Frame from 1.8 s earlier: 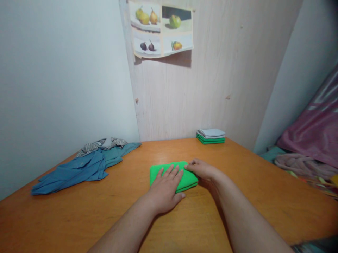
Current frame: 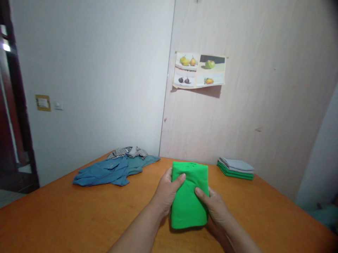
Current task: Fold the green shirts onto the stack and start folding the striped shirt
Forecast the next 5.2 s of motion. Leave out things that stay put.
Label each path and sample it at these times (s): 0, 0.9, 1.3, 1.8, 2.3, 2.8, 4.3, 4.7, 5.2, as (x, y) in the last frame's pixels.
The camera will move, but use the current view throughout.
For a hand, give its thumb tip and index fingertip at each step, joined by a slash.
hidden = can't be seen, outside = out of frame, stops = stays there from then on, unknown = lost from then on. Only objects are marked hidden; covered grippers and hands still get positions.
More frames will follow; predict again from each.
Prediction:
bright green shirt: (190, 196) (194, 204) (192, 203) (185, 194) (177, 184) (187, 182) (192, 185) (190, 186) (190, 187)
left hand: (186, 175)/(184, 170) (193, 180)/(193, 175) (190, 177)/(190, 172) (175, 167)/(178, 167) (162, 166)/(170, 168) (169, 170)/(172, 170) (178, 177)/(182, 178) (174, 172)/(182, 178) (174, 174)/(182, 179)
right hand: (197, 190)/(190, 186) (209, 185)/(203, 181) (207, 186)/(200, 177) (195, 195)/(188, 187) (200, 185)/(185, 186) (200, 188)/(197, 184) (207, 191)/(206, 182) stops

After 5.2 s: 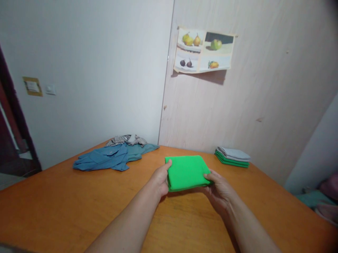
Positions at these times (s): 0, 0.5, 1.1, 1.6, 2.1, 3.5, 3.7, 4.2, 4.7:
bright green shirt: (187, 173) (185, 182) (187, 184) (189, 184) (185, 183) (187, 185) (182, 185) (183, 186) (183, 184)
left hand: (172, 161)/(180, 166) (174, 170)/(171, 167) (179, 167)/(176, 159) (184, 178)/(179, 169) (189, 183)/(181, 170) unknown
right hand: (204, 177)/(202, 169) (200, 186)/(201, 181) (204, 173)/(206, 177) (205, 170)/(202, 168) (189, 182)/(191, 173) (196, 168)/(194, 164) (182, 173)/(184, 167) (180, 176)/(184, 171) (184, 178)/(188, 172)

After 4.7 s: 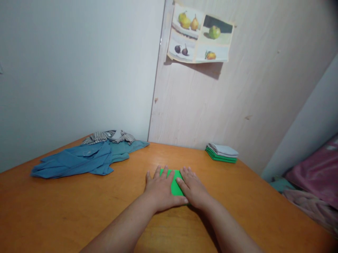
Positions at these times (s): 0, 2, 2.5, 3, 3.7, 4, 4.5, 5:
bright green shirt: (176, 185) (182, 186) (173, 191) (180, 189) (177, 186) (178, 186) (178, 185) (175, 187)
right hand: (177, 179)/(181, 171) (155, 182)/(161, 170) (164, 171)/(167, 163) (178, 168)/(181, 164) (177, 176)/(181, 169) (181, 177)/(185, 169) (180, 178)/(186, 169) (175, 180)/(177, 172)

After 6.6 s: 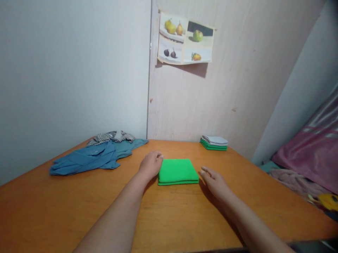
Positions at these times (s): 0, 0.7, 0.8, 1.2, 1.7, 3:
bright green shirt: (177, 171) (177, 171) (178, 171) (179, 171) (180, 171) (186, 163)
left hand: (162, 157)/(162, 159) (169, 171)/(171, 173) (170, 171)/(172, 173) (177, 184)/(176, 177) (173, 180)/(177, 177) (181, 172)/(181, 168)
right hand: (201, 171)/(199, 168) (191, 179)/(189, 171) (198, 174)/(195, 169) (205, 180)/(205, 179) (195, 185)/(194, 187) (187, 168)/(188, 166)

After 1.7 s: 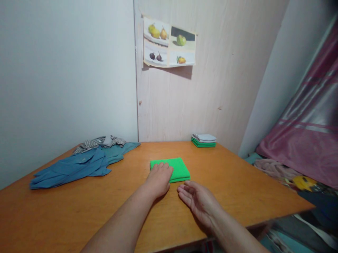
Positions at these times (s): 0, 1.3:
bright green shirt: (172, 170) (177, 163)
left hand: (166, 180)/(170, 177) (173, 171)/(173, 167)
right hand: (187, 182)/(186, 184) (179, 167)/(180, 165)

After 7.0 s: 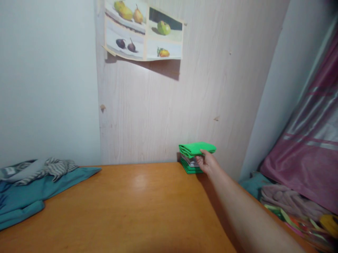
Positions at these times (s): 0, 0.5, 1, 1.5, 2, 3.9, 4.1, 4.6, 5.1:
bright green shirt: (197, 148) (158, 200) (151, 236) outside (112, 251) (149, 234) (146, 229) (145, 219) (142, 219)
right hand: (200, 149)/(199, 150) (171, 193)/(165, 190) (164, 227)/(175, 225) (92, 249)/(106, 232) (125, 242)/(142, 226) (218, 194)/(215, 194) (197, 198)/(199, 190) (187, 194)/(189, 188) (185, 193)/(180, 188)

